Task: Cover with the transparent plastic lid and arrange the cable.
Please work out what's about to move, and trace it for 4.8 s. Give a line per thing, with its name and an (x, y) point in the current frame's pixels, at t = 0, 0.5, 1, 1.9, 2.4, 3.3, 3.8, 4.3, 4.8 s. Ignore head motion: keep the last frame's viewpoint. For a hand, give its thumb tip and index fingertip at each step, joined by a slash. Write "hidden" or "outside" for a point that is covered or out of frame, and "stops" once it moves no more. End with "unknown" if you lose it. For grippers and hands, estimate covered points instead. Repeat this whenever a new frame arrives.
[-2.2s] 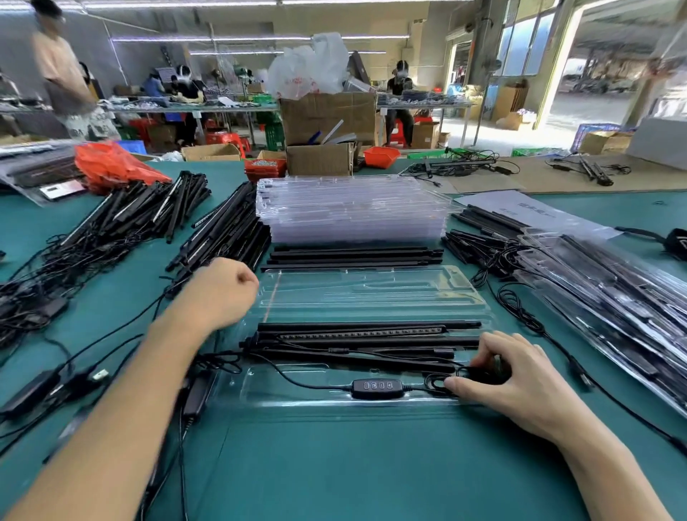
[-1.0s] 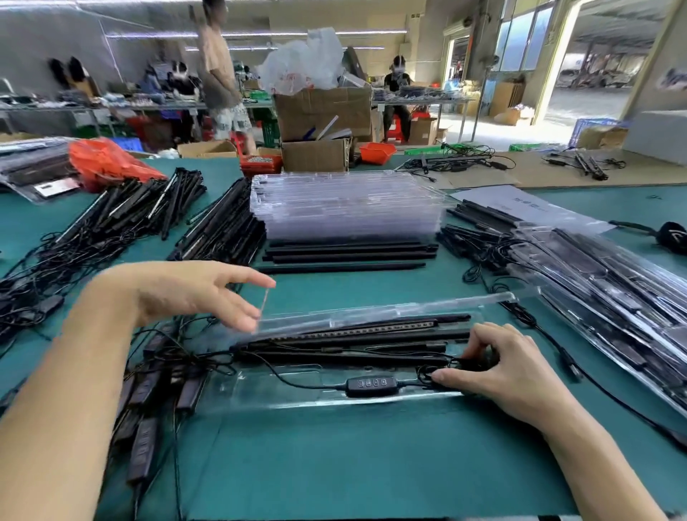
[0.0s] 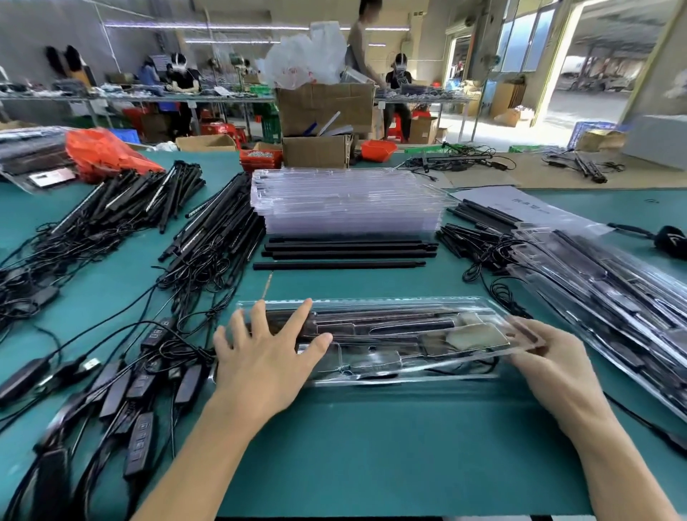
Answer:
clear plastic clamshell tray with black light bars: (370, 342) (363, 341) (361, 341) (357, 335) (353, 329) (361, 327) (363, 328) (374, 335) (373, 335)
black USB cable with inline controller: (374, 366) (375, 365) (377, 363) (376, 357) (373, 352) (372, 350) (379, 353) (393, 358) (397, 360)
left hand: (324, 331)/(305, 293) (323, 330)/(308, 294) (400, 355)/(364, 300) (396, 346)/(359, 297) (349, 333)/(338, 337) (357, 330)/(341, 299) (357, 335)/(346, 293) (372, 340)/(355, 300) (379, 345)/(354, 307)
right hand: (507, 361)/(489, 338) (490, 333)/(498, 311) (484, 342)/(496, 345) (499, 341)/(497, 354) (492, 332)/(505, 324) (378, 327)/(391, 295) (359, 338)/(397, 306) (372, 344)/(414, 288) (378, 344)/(399, 296)

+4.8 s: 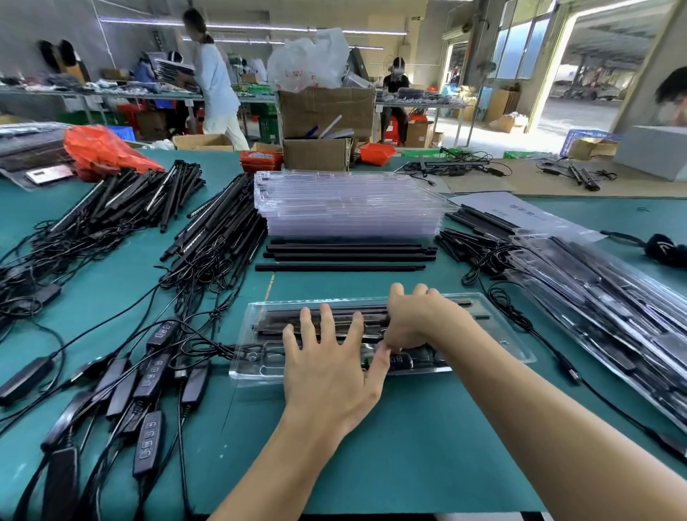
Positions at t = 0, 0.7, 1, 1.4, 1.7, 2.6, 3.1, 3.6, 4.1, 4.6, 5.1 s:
clear plastic clamshell tray with black light bars: (376, 336) (371, 337) (372, 336) (378, 320) (380, 321) (384, 310) (384, 312) (386, 311) (405, 305) (407, 302) (381, 302)
black USB cable with inline controller: (399, 361) (390, 361) (387, 359) (386, 341) (388, 340) (384, 333) (387, 333) (389, 333) (391, 323) (393, 318) (380, 320)
left hand: (384, 347)/(358, 309) (363, 337)/(353, 316) (257, 328)/(266, 281) (271, 334)/(228, 294) (247, 363)/(233, 365) (259, 337)/(257, 346) (254, 328)/(283, 295) (268, 288)/(306, 265) (233, 309)/(204, 253) (316, 284)/(309, 318) (287, 293)/(286, 301)
right hand: (381, 346)/(401, 299) (372, 346)/(401, 301) (372, 346)/(394, 310) (375, 326)/(393, 302) (376, 324)/(393, 301) (351, 350)/(362, 324) (353, 351)/(363, 329) (355, 348)/(365, 328) (364, 324)/(377, 316) (371, 312)/(383, 318) (373, 306)/(384, 322)

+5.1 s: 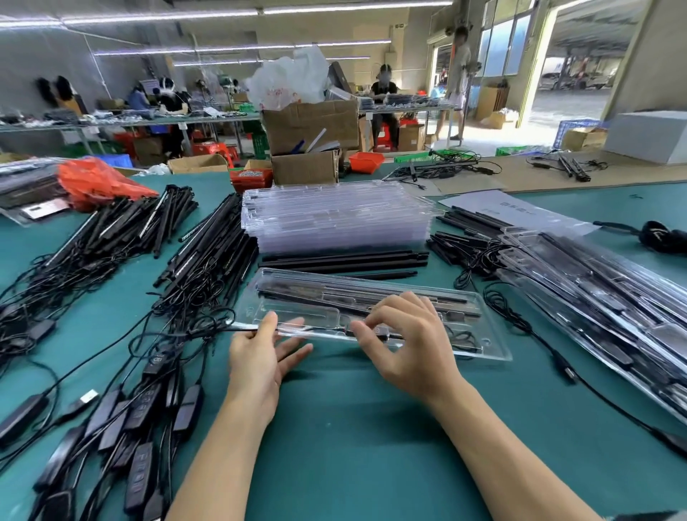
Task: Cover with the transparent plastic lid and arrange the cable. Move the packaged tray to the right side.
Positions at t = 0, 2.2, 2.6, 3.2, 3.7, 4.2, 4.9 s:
clear plastic clamshell tray with black light bars: (367, 314) (605, 262) (597, 263) (607, 263) (595, 263) (590, 255) (590, 255)
left hand: (274, 311)/(274, 319) (264, 307)/(266, 306) (269, 308)/(276, 306) (270, 309)/(279, 307) (268, 308)/(279, 307) (301, 320)/(305, 326) (299, 275)/(279, 266)
right hand: (355, 319)/(370, 334) (566, 236)/(601, 242) (567, 260)/(542, 248) (581, 280)/(553, 259) (565, 246)/(525, 261) (391, 310)/(396, 324) (382, 326)/(388, 325)

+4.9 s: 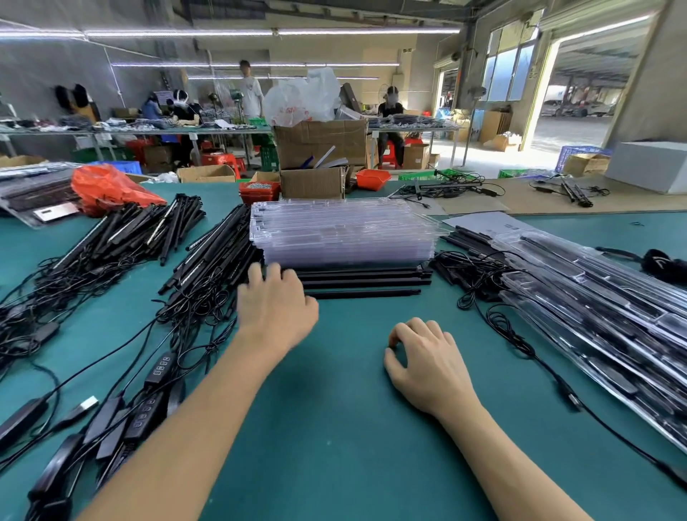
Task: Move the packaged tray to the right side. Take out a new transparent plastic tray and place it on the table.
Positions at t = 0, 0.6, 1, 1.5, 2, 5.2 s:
empty clear plastic clamshell tray: hidden (344, 208) (342, 209) (339, 209) (331, 186) (371, 371)
left hand: (306, 290)/(287, 280) (288, 259)/(275, 243) (267, 234)/(281, 228) (289, 234)/(288, 235) (286, 224)/(289, 215) (279, 327)/(272, 305)
right hand: (387, 345)/(393, 343) (386, 346)/(394, 344) (387, 345)/(394, 344) (387, 345)/(394, 345) (386, 345)/(395, 345) (529, 306)/(472, 299)

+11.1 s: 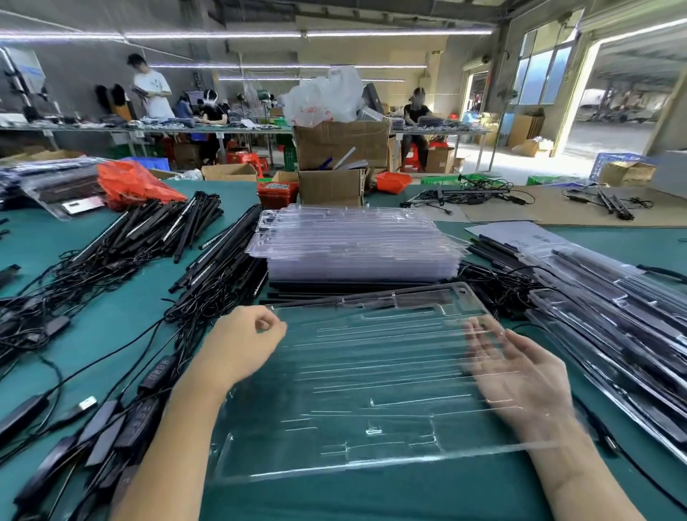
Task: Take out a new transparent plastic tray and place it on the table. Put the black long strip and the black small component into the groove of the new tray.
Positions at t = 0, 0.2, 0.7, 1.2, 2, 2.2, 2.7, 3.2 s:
empty clear plastic clamshell tray: (376, 381) (374, 381) (378, 405) (375, 407) (373, 404) (372, 405) (382, 405) (370, 401)
long black strip: (343, 300) (343, 300) (343, 300) (343, 300) (334, 311) (333, 311) (363, 320) (357, 380)
left hand: (286, 322)/(287, 329) (287, 339)/(275, 332) (296, 368)/(297, 335) (293, 364)/(303, 331) (317, 422)/(314, 333) (313, 422)/(315, 333) (303, 401)/(308, 330) (308, 359)/(291, 332)
right hand: (511, 333)/(483, 312) (494, 347)/(476, 329) (446, 350)/(466, 327) (442, 345)/(453, 333) (415, 313)/(417, 308) (419, 316)/(411, 310) (455, 308)/(474, 339) (452, 343)/(489, 374)

